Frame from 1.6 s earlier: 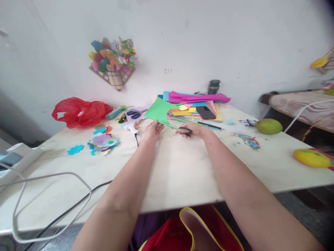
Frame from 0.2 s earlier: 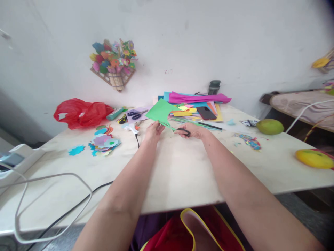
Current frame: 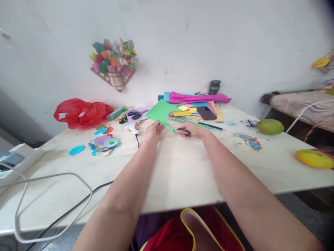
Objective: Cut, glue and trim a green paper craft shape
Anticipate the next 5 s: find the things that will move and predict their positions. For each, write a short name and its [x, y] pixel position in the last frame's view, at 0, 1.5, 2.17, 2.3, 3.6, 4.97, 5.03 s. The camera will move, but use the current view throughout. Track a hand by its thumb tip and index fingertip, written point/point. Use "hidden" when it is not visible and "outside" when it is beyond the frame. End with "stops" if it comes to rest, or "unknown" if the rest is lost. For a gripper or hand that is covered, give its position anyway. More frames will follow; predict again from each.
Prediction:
green paper sheet: [161, 112] [164, 112] [165, 113] [165, 113] [166, 114] stops

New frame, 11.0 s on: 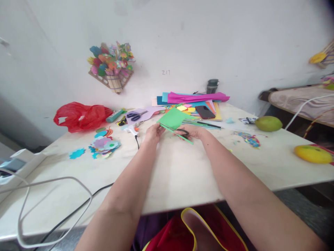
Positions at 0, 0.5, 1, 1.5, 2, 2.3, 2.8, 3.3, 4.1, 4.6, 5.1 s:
left hand: [160, 123]/[160, 122] [159, 123]/[159, 122] [158, 123]/[158, 122] [157, 122]/[157, 121] [157, 123]/[157, 122] [158, 122]/[158, 121] [158, 123]/[157, 122] [157, 123]/[157, 123] [162, 124]/[162, 123] [163, 124]/[163, 123] [167, 124]/[165, 125]

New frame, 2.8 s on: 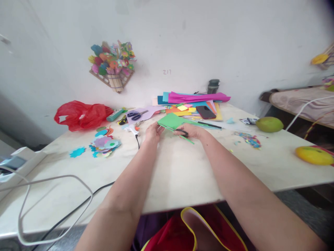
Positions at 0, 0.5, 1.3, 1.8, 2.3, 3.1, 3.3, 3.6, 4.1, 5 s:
left hand: [158, 122]/[157, 121] [157, 123]/[157, 122] [162, 124]/[162, 122] [164, 123]/[163, 123] [167, 124]/[166, 125] [165, 123]/[164, 124] [165, 123]/[163, 124] [166, 124]/[164, 124] stops

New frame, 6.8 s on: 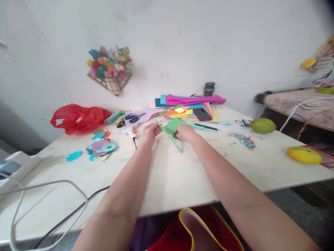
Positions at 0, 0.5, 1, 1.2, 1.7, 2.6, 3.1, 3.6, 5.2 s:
green paper sheet: [173, 125] [173, 125] [173, 125] [173, 125] [173, 125] [173, 125] [173, 125] [173, 125] [166, 136]
small black-handled scissors: [176, 133] hidden hidden hidden hidden hidden [177, 136] [179, 135] [156, 125]
thin green paper strip: [169, 136] [171, 135] [167, 131] [165, 131] [166, 131] [168, 133] [164, 129] [181, 107] hidden
left hand: [158, 123]/[157, 124] [159, 121]/[158, 123] [157, 121]/[157, 124] [155, 120]/[155, 124] [158, 121]/[158, 124] [156, 119]/[156, 124] [147, 121]/[150, 123] [180, 139]/[178, 133] [152, 119]/[153, 124]
right hand: [177, 137]/[177, 135] [160, 132]/[167, 135] [165, 128]/[166, 133] [167, 128]/[168, 131] [164, 128]/[167, 132] [165, 132]/[168, 136] [176, 132]/[179, 134] [190, 118]/[190, 120] [178, 138]/[175, 138]

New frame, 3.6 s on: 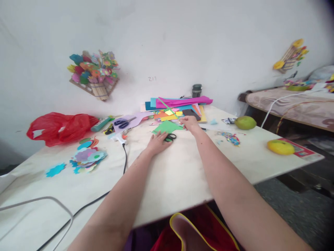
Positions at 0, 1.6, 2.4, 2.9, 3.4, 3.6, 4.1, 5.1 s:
green paper sheet: [167, 127] [155, 140] [167, 135] [181, 128] [177, 128] [172, 127] [170, 132] [170, 139]
small black-handled scissors: [169, 137] [146, 130] [150, 130] [159, 137] stops
left hand: [171, 142]/[168, 135] [142, 124]/[143, 129] [145, 125]/[145, 126] [157, 131]/[154, 127] [170, 129]/[167, 131] [166, 128]/[162, 131] [164, 127]/[159, 122] [165, 126]/[161, 133]
right hand: [180, 120]/[179, 122] [169, 141]/[166, 141] [179, 119]/[177, 118] [181, 114]/[181, 116] [178, 114]/[176, 118] [185, 110]/[176, 116] [172, 122]/[173, 119] [172, 130]/[175, 133]

